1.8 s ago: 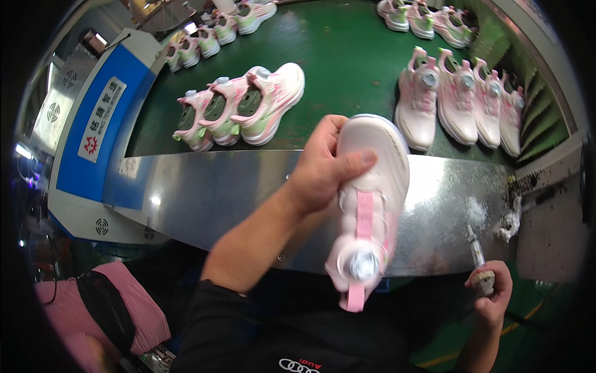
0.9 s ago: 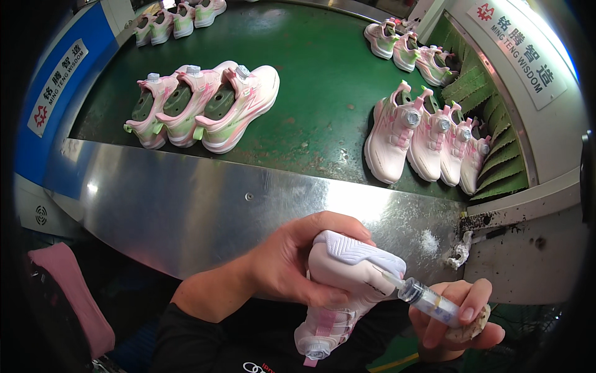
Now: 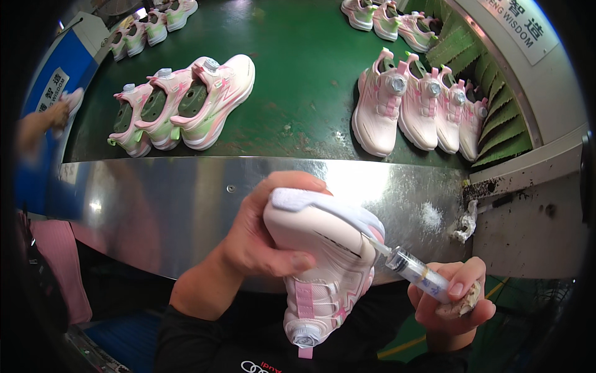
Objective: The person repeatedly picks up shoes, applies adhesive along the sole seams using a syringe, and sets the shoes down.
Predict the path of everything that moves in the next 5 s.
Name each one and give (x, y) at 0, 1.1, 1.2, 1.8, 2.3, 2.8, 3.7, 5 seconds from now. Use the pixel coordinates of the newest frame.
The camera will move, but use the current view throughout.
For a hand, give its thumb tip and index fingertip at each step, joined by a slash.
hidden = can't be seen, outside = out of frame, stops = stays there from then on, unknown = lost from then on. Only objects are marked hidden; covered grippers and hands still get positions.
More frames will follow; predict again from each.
clear glue syringe: (422, 276) (385, 304) (385, 304) (374, 303) (360, 288) (351, 299) (400, 355) (397, 342)
pink and white sneaker: (324, 263) (328, 230) (330, 231) (313, 239) (306, 246) (289, 269) (324, 283) (380, 267)
left hand: (310, 274)/(322, 181) (248, 162)/(282, 155) (253, 158)/(291, 150) (250, 159)/(281, 159) (244, 256)/(256, 227) (253, 317)/(231, 269) (335, 338)/(345, 303) (387, 307)/(397, 289)
right hand: (496, 310)/(454, 292) (424, 338)/(402, 322) (423, 337)/(402, 320) (397, 340)/(384, 320) (370, 329)/(368, 307) (358, 344)/(359, 321) outside (378, 359)/(385, 356)

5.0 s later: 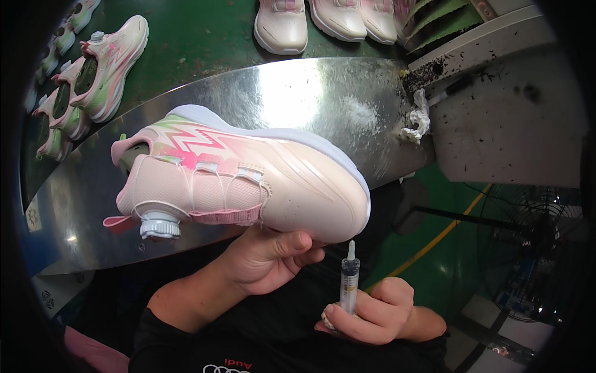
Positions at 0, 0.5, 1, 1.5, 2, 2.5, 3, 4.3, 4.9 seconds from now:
clear glue syringe: (349, 287) (356, 171) (349, 125) (357, 129) (349, 127) (361, 128) (372, 155) (221, 182) (285, 171)
pink and white sneaker: (247, 177) (175, 220) (224, 6) (263, 3) stops
pink and white sneaker: (110, 69) (110, 69) (110, 69) (110, 69) (121, 47) (155, 149) (200, 126) (141, 200) (145, 165)
left hand: (307, 240)/(320, 212) (173, 315)/(193, 261) (193, 42)/(200, 38) (172, 71)/(169, 64) (121, 78)/(102, 56) (161, 239)/(123, 171) (185, 54)/(178, 60) (167, 225)/(157, 113) (139, 166)/(143, 80)
right hand: (330, 312)/(333, 309) (333, 217)/(344, 190) (325, 180)/(338, 145) (330, 178)/(346, 143) (325, 177)/(339, 143) (343, 180)/(355, 147) (388, 198)/(377, 163) unknown

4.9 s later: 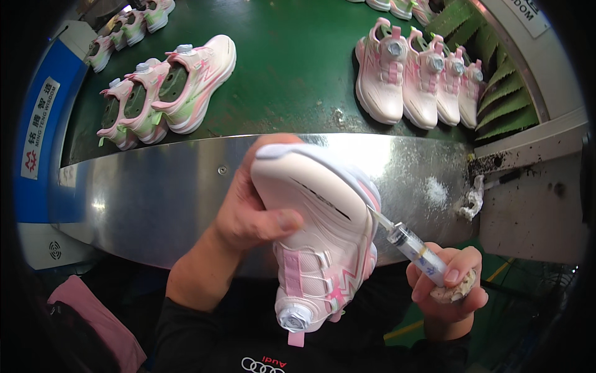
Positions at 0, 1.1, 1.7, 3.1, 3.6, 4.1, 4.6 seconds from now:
clear glue syringe: (419, 255) (389, 294) (378, 283) (366, 318) (415, 345) (421, 338) (408, 331)
pink and white sneaker: (319, 231) (311, 218) (286, 225) (310, 262) (360, 273) (377, 267) (389, 256)
left hand: (299, 225)/(301, 140) (254, 138)/(290, 130) (227, 149)/(260, 156) (282, 333)/(299, 292) (345, 316)/(362, 277) (380, 307)/(386, 253) (389, 292)/(402, 271)
right hand: (488, 305)/(444, 280) (424, 337)/(401, 316) (402, 326)/(388, 305) (376, 365)/(371, 341) outside/(421, 369) outside/(414, 365) (381, 357)/(396, 349)

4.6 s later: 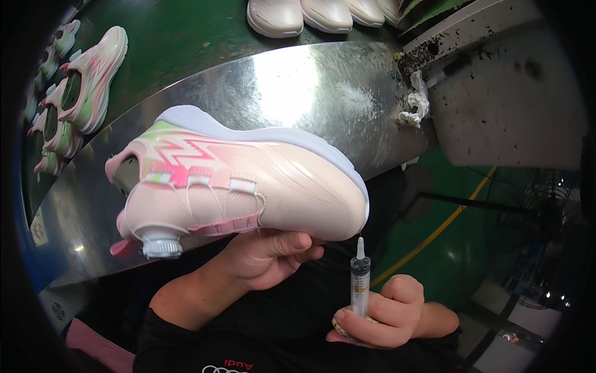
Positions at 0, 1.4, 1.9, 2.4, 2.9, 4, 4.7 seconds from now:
clear glue syringe: (359, 287) (331, 185) (355, 151) (390, 136) (379, 135) (277, 150) (168, 185)
pink and white sneaker: (237, 182) outside stops
pink and white sneaker: (93, 80) (93, 80) (108, 67) (113, 102) (143, 156) (141, 181) (114, 202)
left hand: (301, 238)/(315, 206) (216, 70)/(235, 69) (97, 109)/(82, 91) (87, 137)/(70, 103) (88, 170)/(86, 132) (142, 184)/(142, 94) (159, 221)/(135, 120)
right hand: (334, 325)/(345, 315) (318, 245)/(322, 213) (350, 197)/(346, 181) (392, 167)/(393, 157) (386, 166)/(386, 160) unknown

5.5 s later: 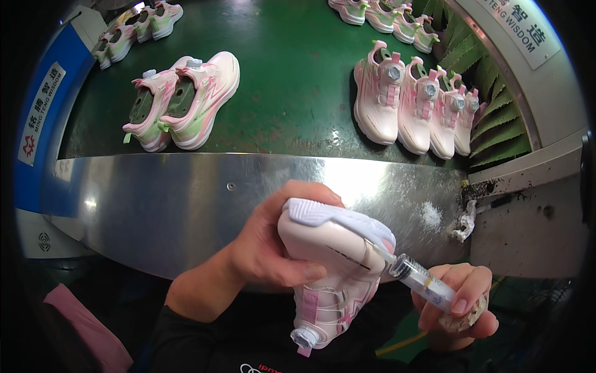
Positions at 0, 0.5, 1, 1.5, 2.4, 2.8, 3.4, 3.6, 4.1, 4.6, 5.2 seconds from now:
clear glue syringe: (425, 283) (410, 275) (395, 288) (390, 312) (377, 295) (366, 296) (364, 311) (370, 338) (416, 359) (418, 352) (409, 341)
pink and white sneaker: (335, 266) (332, 244) (318, 234) (314, 237) (283, 242) (268, 252) (314, 281) (318, 285) (355, 289) (373, 282) (379, 267)
left hand: (321, 275)/(339, 206) (308, 235)/(325, 168) (282, 194)/(309, 167) (270, 167)/(311, 159) (218, 182)/(242, 185) (192, 261)/(195, 237) (266, 341)/(269, 298) (289, 348)/(303, 307) (355, 313)/(367, 287) (381, 318)/(391, 279) (398, 304)/(410, 285)
right hand: (496, 328)/(459, 308) (464, 322)/(428, 299) (435, 331)/(409, 307) (419, 352)/(400, 333) (390, 336)/(385, 318) (374, 338)/(368, 318) (371, 355)/(371, 336) outside/(376, 361) outside outside (389, 357)/(395, 353)

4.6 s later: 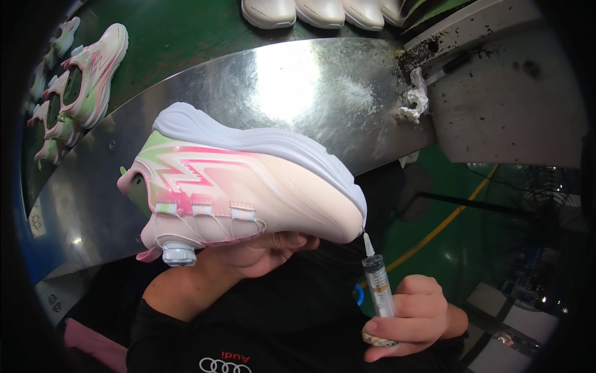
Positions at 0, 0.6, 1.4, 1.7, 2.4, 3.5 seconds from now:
clear glue syringe: (379, 288) (362, 271) (359, 189) (335, 182) (290, 181) (334, 107)
pink and white sneaker: (242, 185) (245, 160) (179, 208) (180, 62) outside outside
left hand: (298, 242)/(305, 182) (310, 215)/(331, 185) (191, 295)/(211, 237) (172, 128)/(192, 103) (270, 130)/(307, 139) (228, 122)/(232, 103)
right hand: (359, 355)/(366, 328) (339, 298)/(342, 293) (338, 255)/(350, 222) (318, 248)/(327, 212) (302, 250)/(290, 226) (317, 150)/(324, 123)

